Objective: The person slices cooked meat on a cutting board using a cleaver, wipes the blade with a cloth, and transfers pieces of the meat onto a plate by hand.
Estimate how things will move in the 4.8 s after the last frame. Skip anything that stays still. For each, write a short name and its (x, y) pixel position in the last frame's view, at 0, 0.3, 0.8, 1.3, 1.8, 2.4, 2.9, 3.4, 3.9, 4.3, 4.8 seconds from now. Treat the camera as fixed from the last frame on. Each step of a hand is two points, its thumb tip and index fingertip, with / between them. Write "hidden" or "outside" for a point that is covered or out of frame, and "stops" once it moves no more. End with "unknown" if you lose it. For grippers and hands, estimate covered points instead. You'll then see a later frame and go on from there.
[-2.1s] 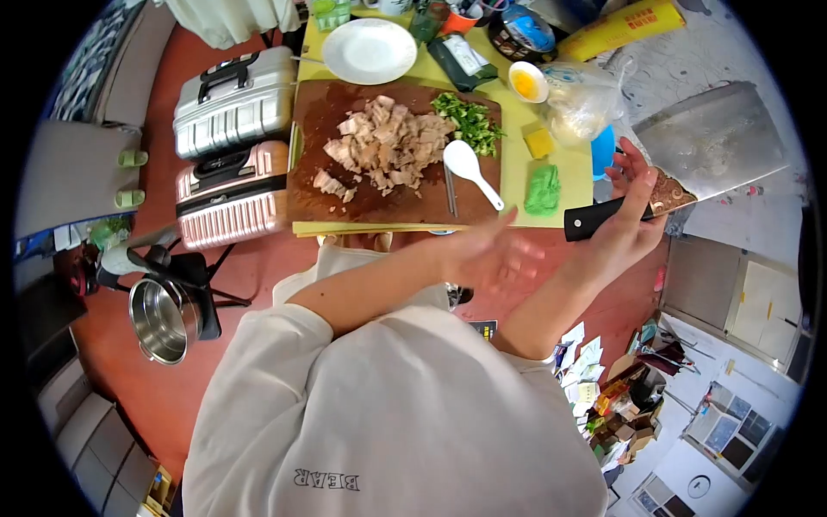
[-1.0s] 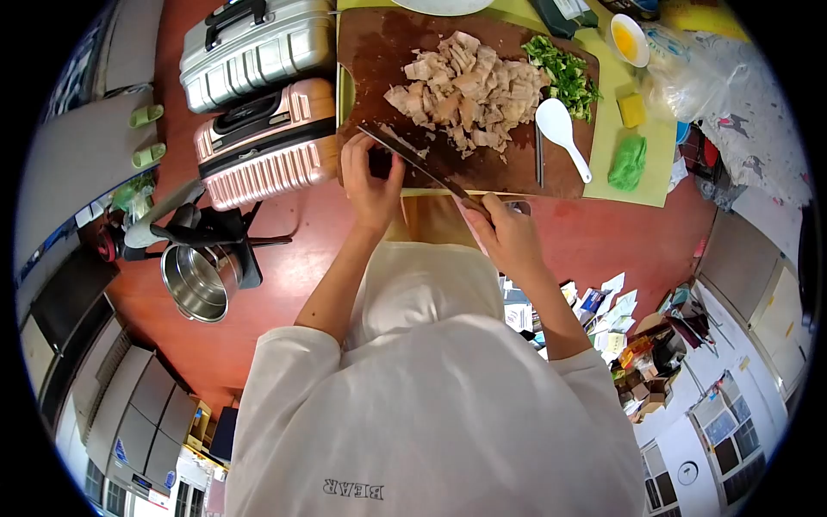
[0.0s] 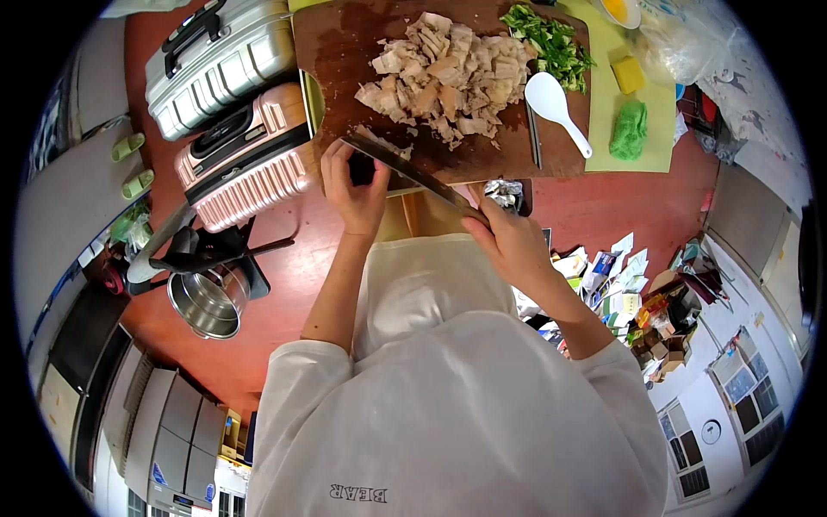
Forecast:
steel cleaver with black handle: (406, 168) (387, 158) (392, 160) (398, 161) (396, 156) (376, 109) (392, 171) (388, 167) (388, 163) (391, 165) (379, 151)
right hand: (464, 222)/(478, 213) (450, 209)/(461, 190) (450, 215)/(464, 202) (453, 213)/(472, 210) (450, 205)/(466, 196) (425, 165)/(437, 167) (454, 224)/(464, 185) (445, 216)/(454, 181) (445, 213)/(458, 191) (449, 216)/(467, 209) (432, 201)/(452, 194)

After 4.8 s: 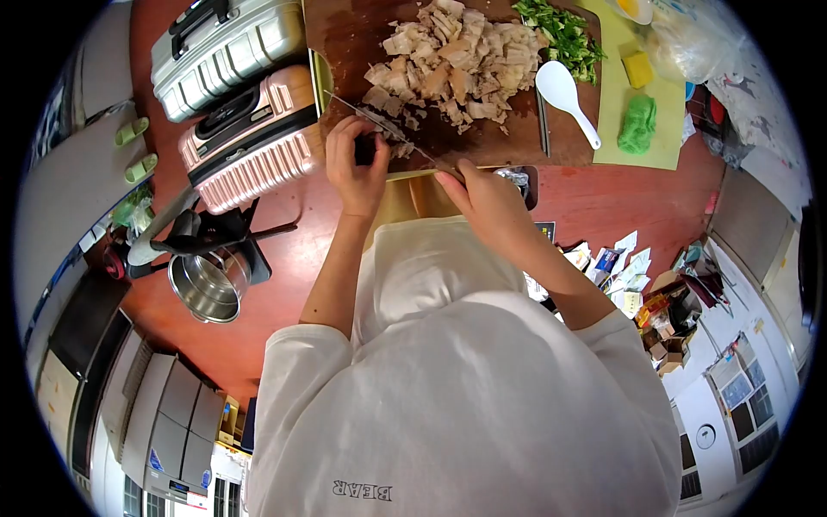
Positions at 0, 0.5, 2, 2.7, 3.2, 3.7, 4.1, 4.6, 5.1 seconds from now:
steel cleaver with black handle: (388, 131) (385, 107) (402, 125) (400, 114) (397, 122) (408, 107) (418, 116) (423, 116) (411, 126)
small chunk of cooked meat: (382, 131) (377, 131) (387, 131) (390, 135) (388, 134) (366, 124) (364, 120) (375, 118) (375, 122)
left hand: (379, 137)/(367, 126) (379, 141)/(366, 128) (391, 139)/(389, 123) (371, 141)/(369, 122) (389, 143)/(388, 123) (362, 138)/(354, 118) (363, 135)/(355, 121) (366, 117)/(357, 113) (377, 124)/(367, 113)
right hand: (439, 181)/(460, 176) (433, 154)/(453, 158) (459, 174)/(480, 175) (458, 166)/(475, 168) (451, 163)/(475, 164) (461, 164)/(483, 170) (469, 170)/(486, 180) (470, 174)/(487, 183) (467, 179)/(487, 186)

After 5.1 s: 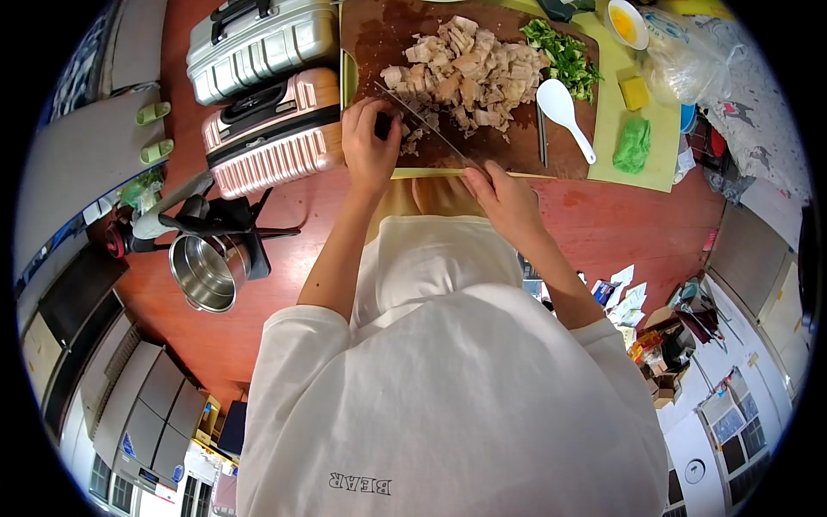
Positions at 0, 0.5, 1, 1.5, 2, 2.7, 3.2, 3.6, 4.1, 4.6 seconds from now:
steel cleaver with black handle: (424, 123) (412, 119) (421, 123) (438, 117) (448, 148) (426, 154) (415, 164) (445, 114) (515, 121) (527, 170)
left hand: (394, 119)/(387, 107) (390, 121)/(384, 110) (389, 126)/(387, 114) (368, 138)/(373, 112) (367, 141)/(366, 114) (373, 153)/(369, 150) (322, 154)/(320, 139) (337, 152)/(339, 141) (358, 103)/(361, 94) (400, 75)/(403, 56)
right hand: (469, 172)/(487, 183) (457, 166)/(478, 176) (463, 169)/(485, 175) (480, 176)/(497, 183) (493, 195)/(506, 199) (479, 196)/(494, 196) (465, 197)/(482, 199) (490, 160)/(496, 170) (546, 179)/(526, 207) (535, 224)/(505, 241)

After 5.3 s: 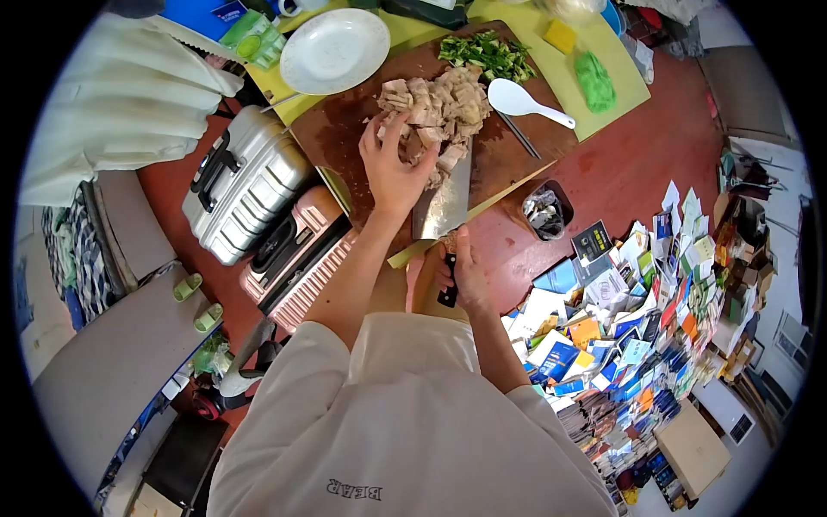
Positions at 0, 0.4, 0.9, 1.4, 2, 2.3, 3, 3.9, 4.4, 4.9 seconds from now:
steel cleaver with black handle: (445, 196) (435, 204) (437, 199) (341, 53) (345, 45) (345, 46) (341, 27) (451, 65) (516, 151) (508, 138)
heap of sliced cooked meat: (424, 127) (419, 126) (411, 119) (340, 36) (328, 28) (337, 41) (324, 45) (334, 44) stops
left hand: (432, 146)/(410, 114) (431, 152)/(409, 125) (419, 136)/(387, 107) (330, 19)/(314, 15) (347, 41)/(351, 20) (338, 35)/(342, 19) (310, 35)/(309, 26) (359, 53)/(364, 46) (464, 67)/(472, 60) (465, 75)/(474, 72)
right hand: (466, 226)/(445, 256) (454, 230)/(441, 263) (464, 226)/(450, 266) (371, 55)/(361, 89) (374, 43)/(365, 70) (374, 45)/(366, 75) (373, 34)/(366, 70) (489, 116)/(486, 149) (538, 207)/(534, 227) (527, 191)/(527, 209)

